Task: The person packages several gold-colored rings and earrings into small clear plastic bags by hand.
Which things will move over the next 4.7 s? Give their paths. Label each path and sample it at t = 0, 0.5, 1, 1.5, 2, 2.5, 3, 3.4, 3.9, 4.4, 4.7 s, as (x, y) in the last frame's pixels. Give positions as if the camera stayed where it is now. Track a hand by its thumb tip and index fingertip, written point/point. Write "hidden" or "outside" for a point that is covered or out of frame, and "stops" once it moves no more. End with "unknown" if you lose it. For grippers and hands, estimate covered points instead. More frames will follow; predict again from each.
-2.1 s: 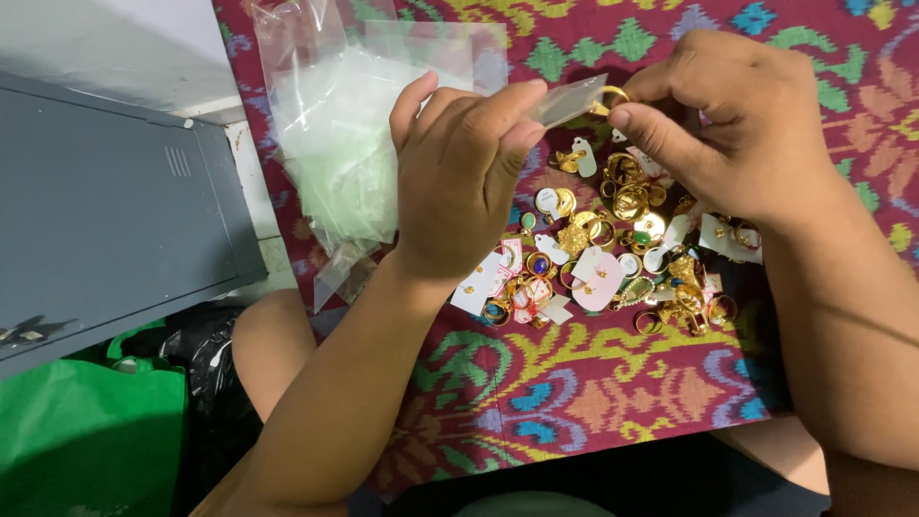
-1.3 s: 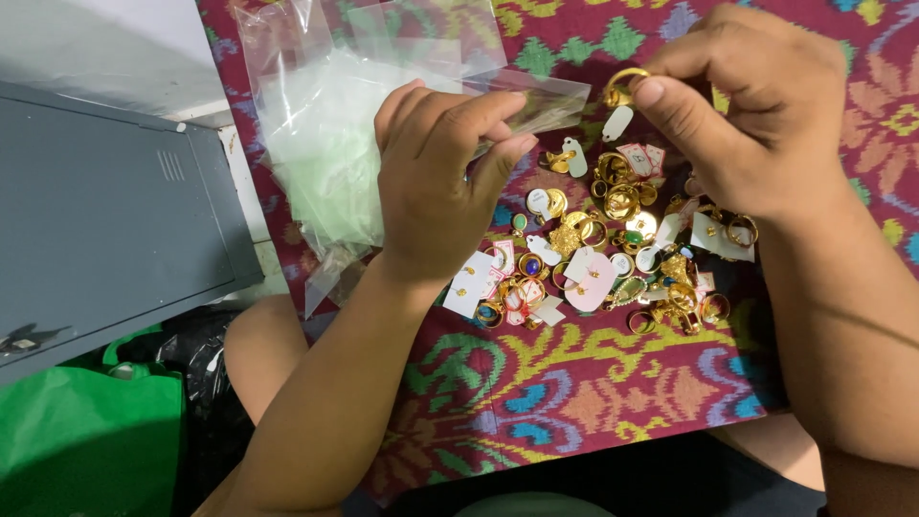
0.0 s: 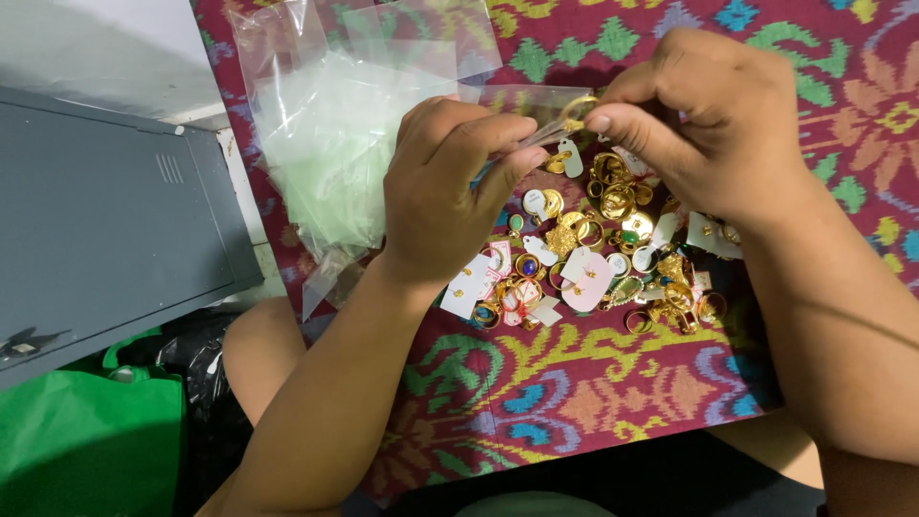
gold ring with tag: (579, 113) (570, 118) (564, 127) (559, 124) (541, 120) (529, 120) (532, 118) (567, 115) (577, 113) (632, 45) (676, 8)
small clear plastic bag: (531, 112) (528, 112) (530, 113) (534, 107) (537, 110) (544, 116) (544, 119) (582, 121) (577, 123) (620, 37) (651, 8)
left hand: (542, 148)/(523, 130) (546, 149)/(528, 134) (544, 154)/(530, 140) (538, 156)/(527, 139) (538, 165)/(525, 144) (545, 165)/(529, 143) (551, 168)/(532, 135) (529, 151)/(526, 138) (522, 145)/(516, 128) (529, 152)/(522, 132) (532, 153)/(524, 134)
right hand: (585, 115)/(603, 105) (586, 115)/(594, 109) (584, 123)/(587, 107) (643, 133)/(616, 130) (618, 131)/(597, 134) (595, 134)/(616, 123) (595, 139)/(596, 124) (625, 132)/(641, 119) (613, 119)/(609, 108) (673, 29)/(672, 27) outside

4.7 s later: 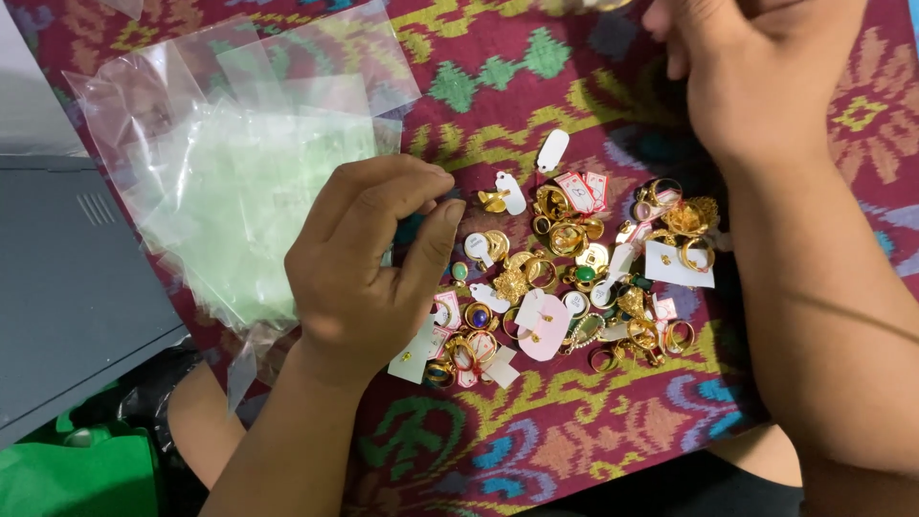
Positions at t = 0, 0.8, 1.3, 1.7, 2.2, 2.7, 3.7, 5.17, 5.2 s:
wide gold ring: (491, 201) (491, 201) (491, 201) (490, 201) (461, 160) (461, 160) (461, 160) (415, 162) (414, 164)
small clear plastic bag: (319, 66) (319, 66) (319, 66) (319, 66) (319, 66) (349, 98) (342, 86) (385, 161) (387, 161)
left hand: (453, 203)/(439, 186) (460, 205)/(444, 186) (499, 232)/(483, 173) (503, 252)/(497, 227) (412, 197)/(364, 150) (412, 205)/(375, 156) (420, 204)/(372, 133) (382, 189)/(363, 166) (382, 188)/(365, 165)
right hand: outside outside/(641, 8) outside/(632, 27) (604, 18)/(608, 13) (587, 27)/(598, 27) (585, 32)/(598, 33) (501, 235)/(473, 184) (484, 282)/(438, 194) (477, 287)/(435, 195)

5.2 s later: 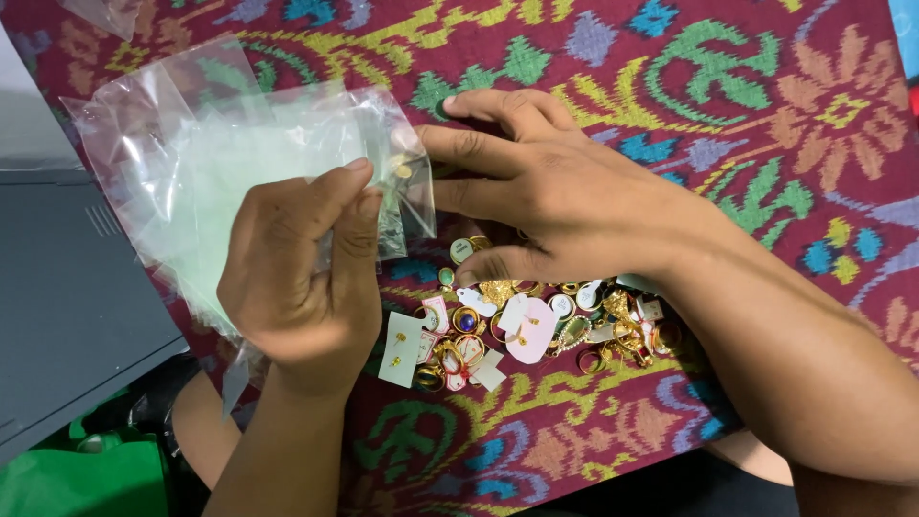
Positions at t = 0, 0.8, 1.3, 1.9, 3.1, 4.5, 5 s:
wide gold ring: (402, 167) (397, 167) (452, 171) (475, 157) (480, 163) (454, 178) (451, 176)
small clear plastic bag: (368, 165) (314, 95) (304, 102) (333, 158) (422, 172) (428, 178) (424, 171)
left hand: (370, 191)/(351, 169) (368, 176)/(333, 123) (386, 180)/(338, 128) (409, 178)/(387, 183) (419, 188)/(399, 176) (441, 199)/(420, 192) (442, 203)/(421, 199)
right hand: (468, 287)/(425, 196) (459, 270)/(413, 185) (477, 209)/(462, 199) (484, 166)/(470, 156) (495, 184)/(486, 155) (477, 189)/(473, 162) (468, 180)/(465, 157)

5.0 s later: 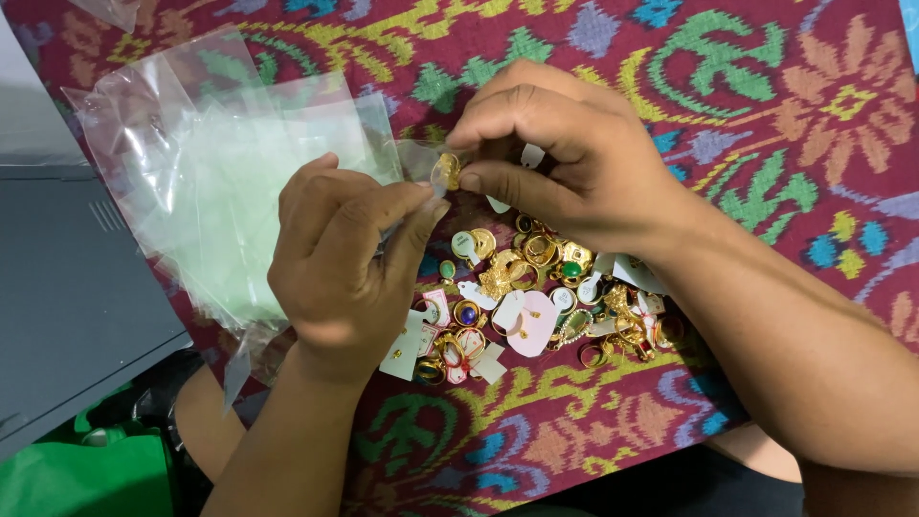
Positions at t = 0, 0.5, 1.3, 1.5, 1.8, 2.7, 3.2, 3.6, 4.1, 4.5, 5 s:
wide gold ring: (447, 172) (452, 180) (462, 173) (457, 172) (457, 193) (473, 183) (465, 188) (463, 184) (465, 180) (466, 178) (454, 200)
small clear plastic bag: (418, 167) (419, 169) (420, 192) (423, 188) (418, 196) (432, 191) (428, 187) (430, 183) (430, 181) (430, 177) (425, 200)
left hand: (439, 199)/(417, 196) (437, 200)/(417, 191) (437, 203)/(424, 183) (430, 199)/(411, 184) (439, 204)/(402, 185) (436, 203)/(405, 174) (429, 210)/(384, 173) (427, 207)/(382, 171) (433, 207)/(388, 174) (433, 207)/(387, 175) (440, 214)/(401, 183)
right hand: (464, 177)/(460, 153) (460, 212)/(459, 167) (472, 188)/(466, 155) (471, 185)/(461, 147) (467, 190)/(457, 170) (466, 180)/(475, 162) (471, 201)/(475, 162) (458, 221)/(482, 172) (455, 209)/(477, 167) (461, 206)/(470, 164) (466, 210)/(460, 191)

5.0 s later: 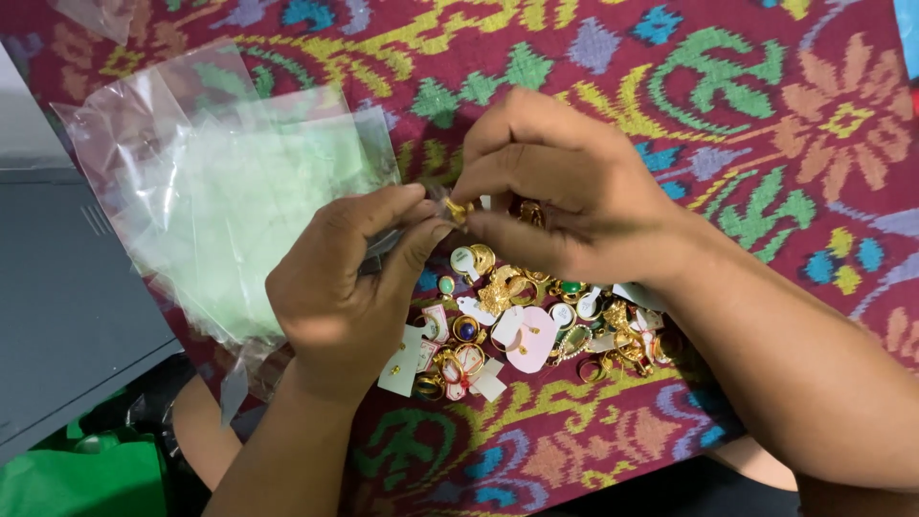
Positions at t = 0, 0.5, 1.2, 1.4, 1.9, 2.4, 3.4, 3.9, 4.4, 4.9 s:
wide gold ring: (457, 210) (459, 202) (455, 213) (457, 212) (451, 202) (455, 191) (463, 199) stops
left hand: (442, 224)/(404, 193) (434, 212)/(414, 196) (436, 216)/(419, 191) (445, 222)/(422, 186) (453, 224)/(421, 182) (438, 210)/(413, 177) (440, 215)/(422, 185) (439, 218)/(422, 185) (434, 216)/(422, 181) (439, 212)/(417, 180)
right hand: (469, 219)/(463, 201) (470, 223)/(479, 214) (465, 229)/(449, 209) (466, 217)/(447, 207) (474, 207)/(458, 202) (476, 200)/(465, 197) (474, 189)/(462, 191) (477, 190)/(457, 186) (475, 189)/(455, 176) (482, 193)/(468, 187)

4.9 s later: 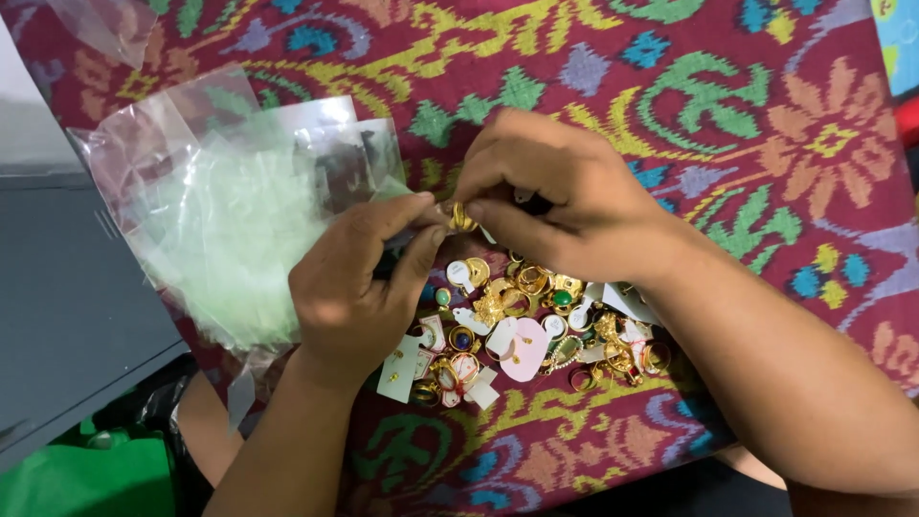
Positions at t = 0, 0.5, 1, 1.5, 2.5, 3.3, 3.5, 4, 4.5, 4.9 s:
wide gold ring: (461, 217) (453, 204) (457, 204) (464, 193) (450, 217) (442, 222) (445, 225) (446, 221) (456, 231) (454, 215)
small clear plastic bag: (435, 217) (432, 226) (430, 213) (449, 194) (441, 207) (439, 214) (448, 212) (453, 209) (462, 209) (461, 201)
left hand: (439, 228)/(416, 198) (436, 233)/(410, 209) (434, 226)/(403, 186) (439, 232)/(399, 182) (443, 237)/(406, 184) (445, 240)/(407, 189) (446, 242)/(408, 188) (442, 237)/(406, 184) (450, 242)/(412, 191) (444, 240)/(398, 183)
right hand: (479, 210)/(465, 205) (464, 237)/(468, 215) (471, 247)/(461, 220) (476, 220)/(460, 184) (475, 222)/(454, 203) (472, 230)/(452, 213) (475, 227)/(450, 216) (477, 233)/(462, 219) (483, 246)/(460, 227) (481, 226)/(482, 225)

